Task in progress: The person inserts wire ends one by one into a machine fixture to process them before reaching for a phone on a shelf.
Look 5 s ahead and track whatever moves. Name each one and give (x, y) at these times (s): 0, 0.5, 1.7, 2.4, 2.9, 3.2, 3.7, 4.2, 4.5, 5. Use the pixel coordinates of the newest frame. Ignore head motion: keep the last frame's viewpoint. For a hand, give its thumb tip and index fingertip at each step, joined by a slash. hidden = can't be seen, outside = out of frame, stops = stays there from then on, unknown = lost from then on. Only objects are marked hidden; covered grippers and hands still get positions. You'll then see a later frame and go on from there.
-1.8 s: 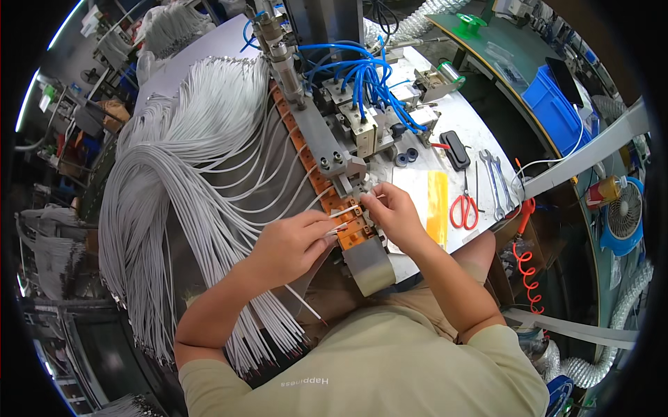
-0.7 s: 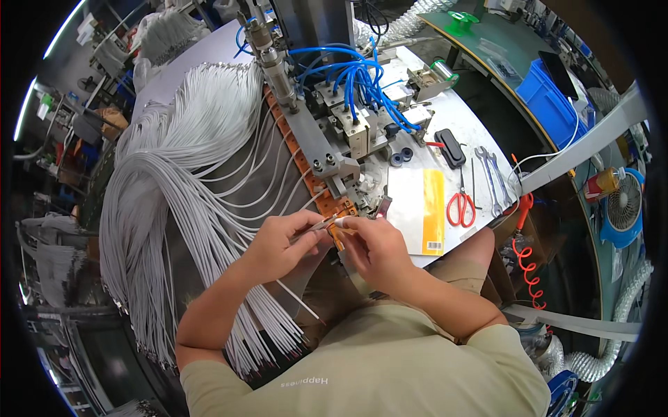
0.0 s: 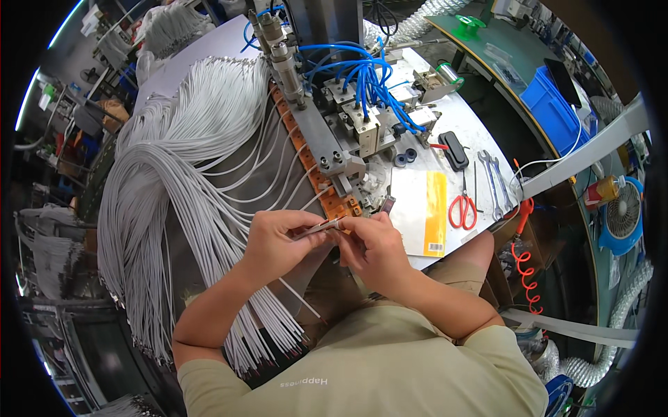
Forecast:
small bunch of white wires: (311, 229) (313, 231) (314, 234) (314, 230) (318, 233) (322, 232) (326, 238) (317, 230) stops
left hand: (325, 236)/(326, 223) (326, 240)/(326, 230) (324, 234)/(331, 218) (326, 233)/(328, 223) (325, 242)/(330, 241) (321, 231)/(327, 225) (328, 242)/(332, 231) (328, 239)/(331, 229) stops
right hand: (338, 236)/(338, 227) (344, 237)/(345, 231) (372, 200)/(374, 207) (342, 231)/(343, 225) (341, 240)/(348, 231) (360, 202)/(367, 201) (361, 198)/(365, 204) (349, 229)/(353, 221) (344, 234)/(344, 228) (343, 232)/(346, 224)

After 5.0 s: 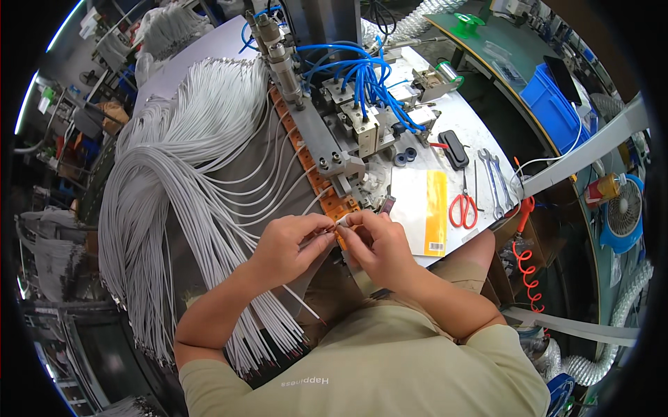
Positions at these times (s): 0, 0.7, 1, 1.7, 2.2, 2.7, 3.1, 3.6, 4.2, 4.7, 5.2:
small bunch of white wires: (315, 234) (324, 263) (324, 235) (320, 226) (315, 230) (320, 236) (329, 217) (310, 225) (288, 226) stops
handful of white wires: hidden hidden hidden hidden hidden hidden hidden hidden (283, 305) (286, 289) (316, 273)
left hand: (326, 233)/(329, 225) (326, 262)/(340, 248) (326, 236)/(335, 223) (326, 234)/(330, 223) (326, 233)/(329, 223) (329, 240)/(335, 236) (317, 228)/(318, 222) (286, 218)/(285, 208) (232, 275)/(219, 253) (271, 274)/(286, 261) (329, 278)/(330, 271)
right hand: (343, 232)/(346, 225) (364, 201)/(370, 205) (359, 196)/(365, 202) (349, 231)/(352, 224) (345, 232)/(344, 227) (346, 234)/(352, 232) (363, 198)/(369, 204) (374, 196)/(376, 201) (393, 218)/(396, 219) (394, 217)/(397, 221) (384, 212)/(388, 215)

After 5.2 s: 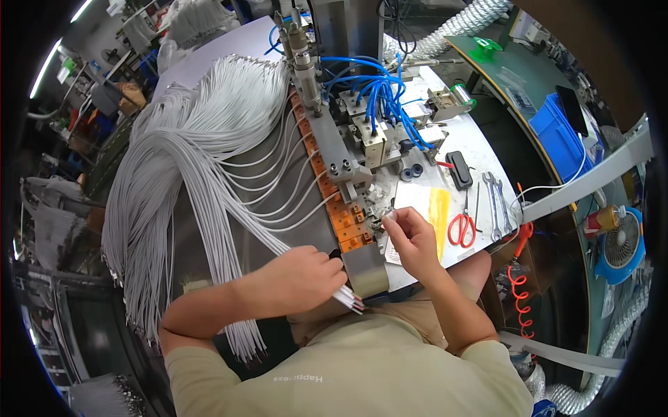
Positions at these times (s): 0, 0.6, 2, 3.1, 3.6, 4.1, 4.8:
handful of white wires: (313, 273) (326, 274) (317, 225) (322, 266) (331, 247) (315, 225) (316, 233)
left hand: (325, 278)/(327, 271) (320, 268)/(333, 260) (323, 228)/(329, 217) (320, 261)/(335, 249) (323, 248)/(336, 232) (326, 238)/(330, 233) (325, 237)/(328, 224)
right hand: (385, 221)/(389, 224) (379, 226)/(383, 228) (344, 224)/(342, 219) (366, 208)/(371, 212) (367, 207)/(369, 211) (348, 231)/(349, 224) (341, 236)/(344, 230)

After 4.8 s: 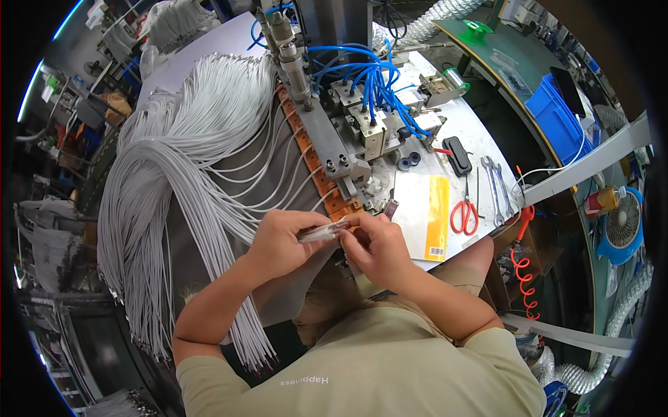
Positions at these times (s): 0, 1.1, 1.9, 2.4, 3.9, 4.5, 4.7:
handful of white wires: (316, 234) (329, 243) (317, 232) (316, 236) (328, 241) (322, 234) (317, 233)
right hand: (344, 235)/(346, 228) (369, 201)/(372, 206) (345, 232)/(345, 225) (342, 236)/(347, 229) (370, 200)/(372, 204) (348, 235)/(351, 224) (346, 236)/(348, 227)

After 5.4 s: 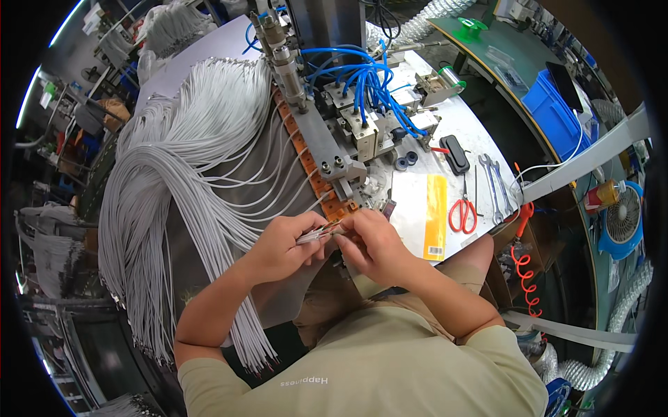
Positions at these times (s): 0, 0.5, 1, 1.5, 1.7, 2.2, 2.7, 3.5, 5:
handful of white wires: (311, 236) (321, 258) (330, 249) (310, 225) (315, 229) (313, 234) (311, 232) (323, 242) (313, 234)
left hand: (325, 240)/(327, 235) (320, 258)/(334, 238) (319, 255)/(333, 237) (325, 233)/(330, 228) (326, 235)/(328, 227) stops
right hand: (337, 240)/(342, 229) (363, 205)/(371, 209) (361, 202)/(368, 207) (350, 237)/(356, 228) (343, 229)/(343, 224) (338, 233)/(340, 228) (335, 230)/(344, 224) (362, 201)/(366, 207) (343, 239)/(345, 228)

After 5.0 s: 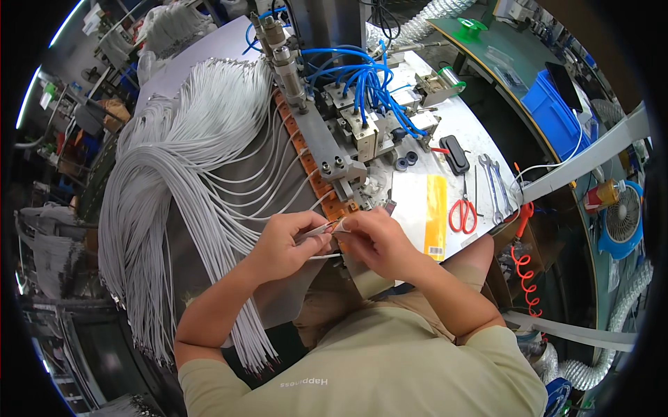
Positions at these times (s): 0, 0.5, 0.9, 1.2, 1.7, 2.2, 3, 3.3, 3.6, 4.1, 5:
handful of white wires: (313, 235) (326, 243) (325, 244) (328, 241) (314, 225) (313, 230) (325, 243) (333, 241) (311, 223) (312, 228) (323, 276)
left hand: (324, 239)/(329, 232) (316, 246)/(324, 234) (322, 255)/(332, 241) (322, 246)/(332, 230) (321, 231)/(324, 223) (320, 234)/(323, 225) (321, 247)/(335, 231) (321, 245)/(334, 231) (319, 232)/(325, 225) (314, 232)/(320, 224) (317, 270)/(330, 260)
right hand: (343, 239)/(345, 228) (363, 204)/(369, 206) (361, 201)/(366, 207) (365, 201)/(370, 207) (338, 226)/(340, 220) (335, 234)/(336, 225) (363, 202)/(368, 209) (361, 201)/(365, 208) (364, 223)/(366, 220) (333, 234)/(334, 225) (353, 205)/(360, 208)

